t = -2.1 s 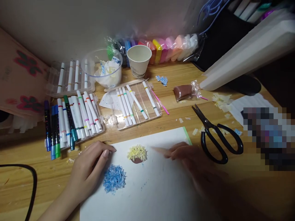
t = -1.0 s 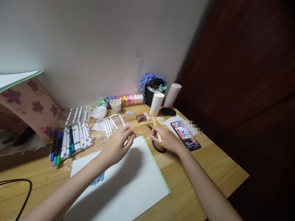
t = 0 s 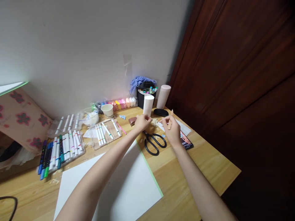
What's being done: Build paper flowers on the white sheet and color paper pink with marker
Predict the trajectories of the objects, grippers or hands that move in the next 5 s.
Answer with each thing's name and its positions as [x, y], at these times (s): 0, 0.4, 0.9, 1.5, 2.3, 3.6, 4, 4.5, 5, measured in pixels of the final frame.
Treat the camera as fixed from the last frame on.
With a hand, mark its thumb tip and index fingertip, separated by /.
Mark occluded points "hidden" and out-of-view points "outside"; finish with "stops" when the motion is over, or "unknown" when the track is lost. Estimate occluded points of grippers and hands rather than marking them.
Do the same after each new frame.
wooden sculpting tool: [170, 120] [162, 125] [145, 142] [123, 168] [125, 167] [119, 168] [106, 158] [124, 155] [164, 126]
small yellow paper scrap: [152, 120] [152, 122] [106, 153] [103, 171] [108, 167] hidden hidden hidden hidden
left hand: [151, 119]/[151, 121] [152, 123]/[151, 125] [109, 151]/[108, 154] [99, 170]/[101, 171] [104, 165]/[107, 166] [92, 155]/[95, 159] [91, 156]/[94, 160] [90, 156]/[93, 160] [141, 132]/[140, 134]
right hand: [162, 119]/[163, 122] [152, 124]/[157, 125] [140, 136]/[133, 141] [119, 166]/[119, 176] [122, 162]/[122, 173] [115, 165]/[118, 175] [97, 153]/[108, 166] [115, 151]/[116, 157] [161, 120]/[156, 124]

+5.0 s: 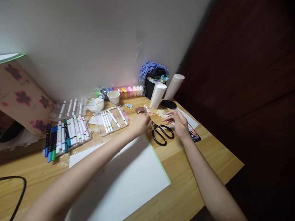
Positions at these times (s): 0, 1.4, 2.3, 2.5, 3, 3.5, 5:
wooden sculpting tool: [177, 117] [168, 123] [128, 152] [129, 151] [126, 148] [130, 148] [115, 150]
small yellow paper scrap: hidden [151, 122] [110, 156] [110, 154] [111, 152] [113, 152] hidden
left hand: [150, 122]/[149, 124] [152, 123]/[150, 125] [108, 159]/[108, 154] [108, 159]/[109, 153] [110, 156]/[110, 151] [109, 154]/[111, 149] [97, 142]/[98, 151]
right hand: [175, 111]/[168, 115] [155, 123]/[160, 122] [125, 145]/[125, 154] [125, 144]/[125, 153] [123, 140]/[123, 149] [126, 140]/[126, 149] [107, 145]/[115, 154]

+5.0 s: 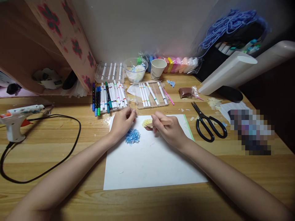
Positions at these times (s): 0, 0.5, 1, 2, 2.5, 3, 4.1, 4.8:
wooden sculpting tool: [159, 124] [161, 123] [160, 123] [159, 121] [155, 118] [159, 120] [284, 113] outside
left hand: [135, 110]/[135, 119] [135, 111]/[134, 119] [135, 111]/[135, 119] [136, 112]/[135, 120] [136, 112]/[135, 120] [136, 112]/[135, 120] [202, 104]/[195, 105] [218, 95]/[217, 96]
right hand: [151, 116]/[156, 128] [153, 116]/[159, 129] [151, 115]/[156, 127] [152, 113]/[154, 126] [147, 110]/[151, 123] [151, 112]/[152, 125] outside/[279, 108] outside

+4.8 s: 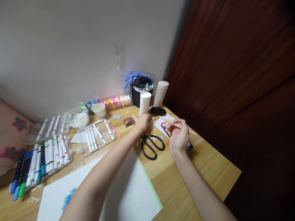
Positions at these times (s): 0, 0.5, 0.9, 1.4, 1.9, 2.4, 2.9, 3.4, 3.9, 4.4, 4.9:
wooden sculpting tool: [175, 125] [172, 123] [159, 126] [156, 129] [144, 147] [113, 175] [112, 176] [111, 178] [105, 177] [96, 170] [94, 181]
small yellow paper scrap: hidden [150, 118] [148, 123] [142, 126] [94, 164] [95, 180] [98, 177] [95, 178] hidden hidden hidden
left hand: [150, 119]/[151, 120] [148, 117]/[148, 119] [150, 124]/[146, 126] [142, 123]/[141, 126] [93, 159]/[94, 163] [93, 176]/[94, 180] [96, 177]/[97, 179] [92, 173]/[94, 172] [79, 164]/[84, 168] stops
right hand: [182, 120]/[175, 123] [173, 118]/[165, 119] [150, 128]/[152, 123] [149, 129]/[151, 128] [140, 142]/[139, 139] [110, 167]/[109, 176] [108, 171]/[107, 180] [107, 173]/[107, 181] [101, 172]/[104, 181] [90, 164]/[96, 175] [89, 176]/[94, 187]

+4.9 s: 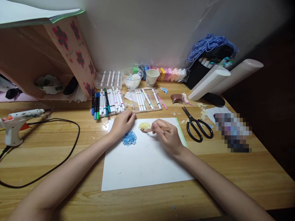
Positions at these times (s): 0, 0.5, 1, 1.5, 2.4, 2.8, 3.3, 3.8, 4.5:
wooden sculpting tool: [156, 130] [157, 130] [156, 128] [209, 114] [261, 107] [261, 107] [221, 110] [169, 130] [163, 134]
small yellow paper scrap: hidden hidden hidden hidden hidden hidden [169, 107] [144, 130] [145, 129]
left hand: [135, 114]/[136, 119] [135, 115]/[136, 120] [135, 115]/[136, 119] [139, 112]/[138, 118] [204, 112]/[198, 111] [203, 114]/[203, 114] [169, 109]/[166, 105] [140, 129]/[143, 129] [142, 128]/[144, 128]
right hand: [154, 124]/[153, 133] [153, 127]/[152, 134] [151, 123]/[152, 131] [206, 108]/[193, 108] [274, 101]/[252, 103] [274, 101]/[251, 104] [225, 104]/[211, 108] [168, 125]/[162, 129] [161, 133]/[156, 135]

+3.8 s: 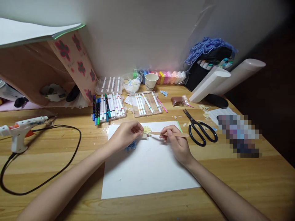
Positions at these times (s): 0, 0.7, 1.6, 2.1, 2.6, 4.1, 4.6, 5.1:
wooden sculpting tool: [169, 134] [163, 139] [156, 128] [153, 125] [154, 127] [286, 118] [260, 117] [169, 135]
small yellow paper scrap: hidden hidden hidden hidden hidden hidden [203, 108] [140, 135]
left hand: [140, 134]/[142, 133] [142, 132]/[144, 132] [133, 118]/[135, 122] [133, 119]/[134, 123] [132, 119]/[134, 122] [208, 112]/[205, 112] [203, 108]/[197, 110] [138, 134]/[137, 136]
right hand: [168, 130]/[162, 134] [161, 137]/[156, 139] [153, 125]/[151, 133] [147, 124]/[145, 132] [148, 126]/[145, 132] [292, 110]/[268, 114] [263, 110]/[245, 114] [163, 135]/[160, 135]

